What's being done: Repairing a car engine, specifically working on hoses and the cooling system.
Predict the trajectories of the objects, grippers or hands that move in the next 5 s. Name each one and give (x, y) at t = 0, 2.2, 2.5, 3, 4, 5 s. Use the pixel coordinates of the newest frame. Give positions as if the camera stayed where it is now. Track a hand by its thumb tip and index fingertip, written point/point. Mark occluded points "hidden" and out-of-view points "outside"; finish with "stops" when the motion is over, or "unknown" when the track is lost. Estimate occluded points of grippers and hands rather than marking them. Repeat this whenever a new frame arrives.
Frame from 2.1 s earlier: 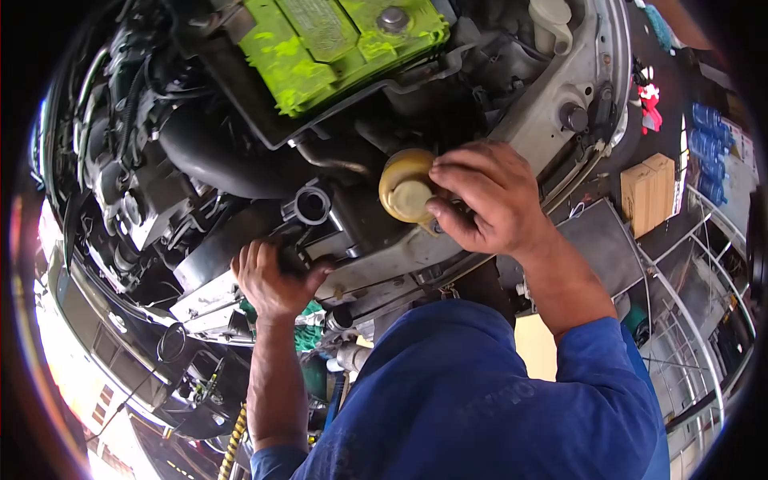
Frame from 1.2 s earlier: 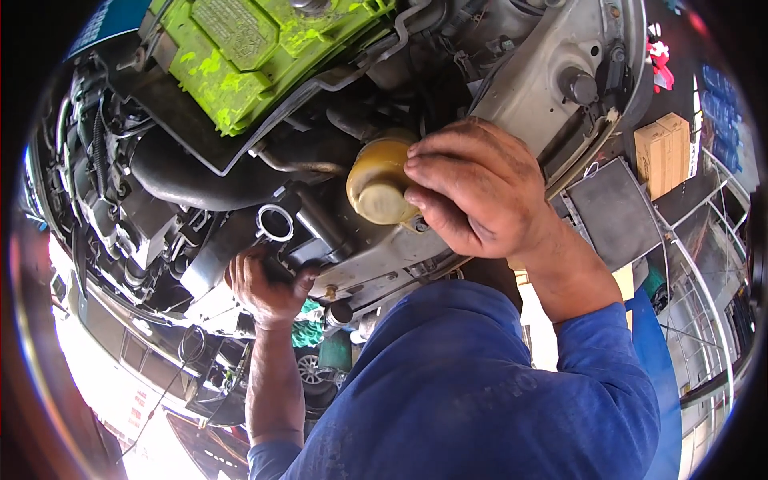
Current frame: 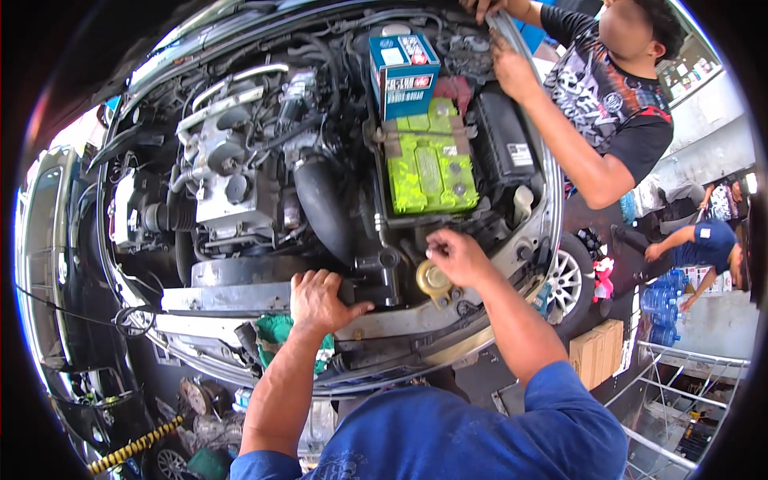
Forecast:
left hand: (367, 306)/(339, 282) (356, 297)/(337, 263) (359, 300)/(341, 259) (363, 304)/(343, 261) (361, 305)/(341, 262) (363, 299)/(342, 254)
right hand: (429, 254)/(432, 244) (441, 276)/(455, 269) (423, 336)/(440, 326) (430, 431)/(438, 432) (430, 427)/(433, 429) (427, 423)/(429, 426)

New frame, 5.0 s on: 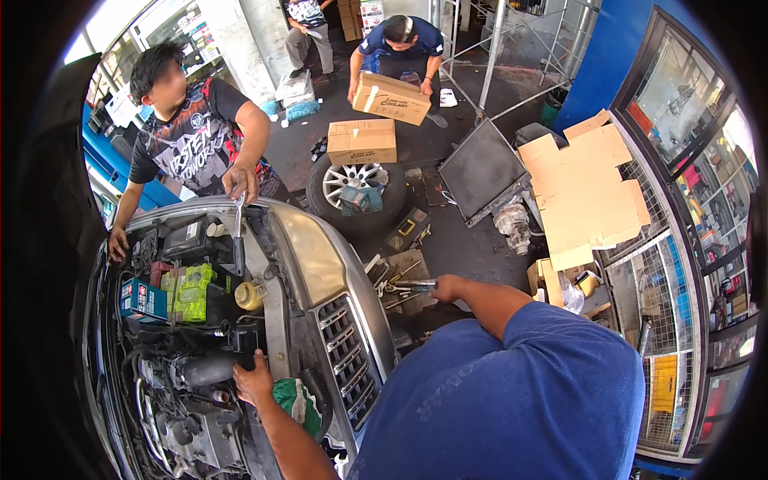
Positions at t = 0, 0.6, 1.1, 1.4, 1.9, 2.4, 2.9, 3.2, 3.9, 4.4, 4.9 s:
ratchet wrench with black grip: (238, 234) (244, 238) (250, 241) (249, 243) (259, 269) (290, 330) (281, 345) (277, 343) (242, 321) (219, 288) (224, 275)
left hand: (260, 352)/(234, 363) (250, 270)/(221, 271) (256, 250)/(240, 250) (255, 248)/(260, 253) (265, 280)/(272, 283) (295, 342)/(301, 338) (258, 365)/(238, 363) (244, 344)/(228, 336) (218, 336)/(211, 334) (195, 333)/(206, 336) (223, 354)/(237, 358)
right hand: (429, 296)/(441, 292) (412, 297)/(422, 290) (407, 297)/(416, 291) (402, 296)/(411, 288) (346, 280)/(348, 257) (306, 322)/(298, 285) (319, 355)/(292, 342) (312, 337)/(286, 329) (257, 298)/(230, 298) (206, 267)/(203, 262) (206, 262)/(205, 257)

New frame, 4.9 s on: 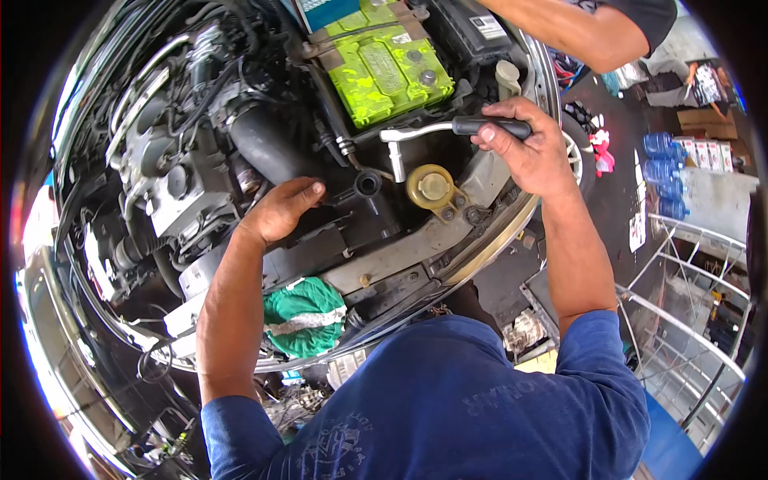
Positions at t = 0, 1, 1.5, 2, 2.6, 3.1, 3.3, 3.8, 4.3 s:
ratchet wrench with black grip: (451, 126) (417, 141) (432, 134) (419, 145) (415, 147) (429, 140) (429, 140) (410, 166) (414, 164)
left hand: (319, 185)/(321, 184) (310, 152)/(356, 166) (315, 152)/(356, 170) (318, 153)/(357, 170) (314, 161)/(348, 181) (308, 165)/(346, 187) (308, 166)/(345, 186) (320, 168)/(348, 191) (342, 160)/(367, 191)
right hand: (485, 132)/(488, 115) (426, 147)/(431, 137) (443, 150)/(450, 134) (432, 148)/(433, 139) (426, 139)/(424, 141) (450, 134)/(440, 141) (448, 136)/(441, 143) (440, 162)/(439, 161) (446, 161)/(436, 154)

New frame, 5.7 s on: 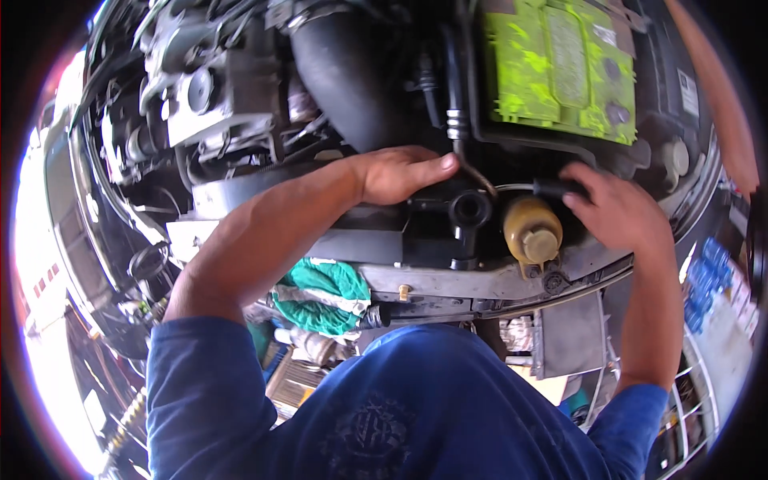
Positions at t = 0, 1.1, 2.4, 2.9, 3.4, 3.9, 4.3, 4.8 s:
ratchet wrench with black grip: (533, 187) (516, 177) (510, 177) (512, 175) (513, 177) (512, 180) (513, 182) (520, 182)
left hand: (453, 159)/(443, 172) (451, 152)/(447, 184) (430, 194)/(445, 177) (454, 186)/(458, 185) (440, 183)/(444, 181) (444, 178)/(446, 183) (443, 181)/(441, 189) (437, 181)/(436, 187)
right hand: (570, 198)/(566, 175) (560, 195)/(555, 186) (549, 186)/(540, 177) (543, 179)/(537, 169) (551, 183)/(543, 175) (562, 192)/(555, 187) stops

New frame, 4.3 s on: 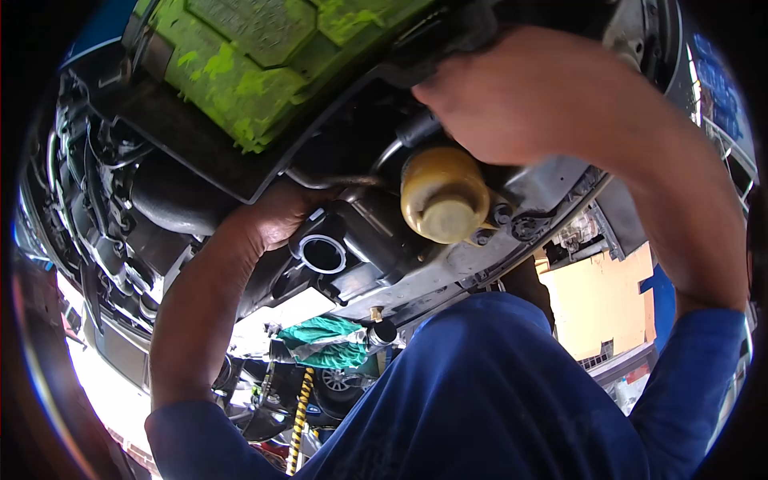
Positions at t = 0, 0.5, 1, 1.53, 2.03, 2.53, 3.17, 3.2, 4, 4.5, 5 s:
ratchet wrench with black grip: (402, 140) (410, 133) (402, 129) (406, 142) (404, 136) (438, 126) (409, 138) (408, 139) (451, 104) (493, 74) (628, 106)
left hand: (342, 190)/(353, 193) (339, 191)/(349, 193) (339, 191)/(351, 191) (341, 197)/(347, 198) (361, 195)/(375, 189) (367, 181)/(377, 185) (338, 193)/(347, 189) (337, 194)/(348, 190) (331, 191)/(346, 187) (328, 201)/(349, 196) (315, 176)/(345, 168)
right hand: (473, 107)/(466, 100) (465, 105)/(459, 96) (448, 111)/(446, 103) (469, 127)/(457, 116) (407, 95)/(389, 72) (481, 104)/(459, 79) (465, 120)/(461, 118) (464, 122)/(459, 117) (490, 128)/(467, 110) (569, 108)/(541, 59) (663, 166)/(671, 107)

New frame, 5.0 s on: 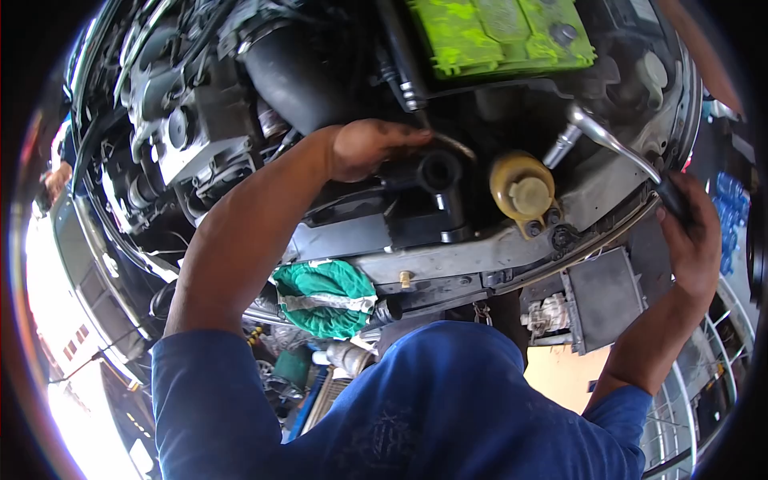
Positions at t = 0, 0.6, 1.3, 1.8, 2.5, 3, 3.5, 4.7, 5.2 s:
ratchet wrench with black grip: (648, 170) (289, 238) (306, 163) (365, 165) hidden hidden (351, 168) hidden hidden
left hand: (425, 132)/(435, 145) (297, 236)/(327, 225) (305, 171)/(295, 167) (356, 176)/(354, 166) (346, 182)/(358, 170) (349, 187)/(364, 160) (325, 190)/(325, 161) (331, 186)/(328, 164) (336, 178)/(333, 158)
right hand: (662, 213)/(674, 174) (334, 299)/(341, 270) (451, 151)/(447, 123) (402, 146)/(413, 146) (396, 146)/(406, 146) (396, 144)/(418, 151) (401, 140)/(446, 150) (386, 142)/(409, 136) (388, 139)/(414, 135)

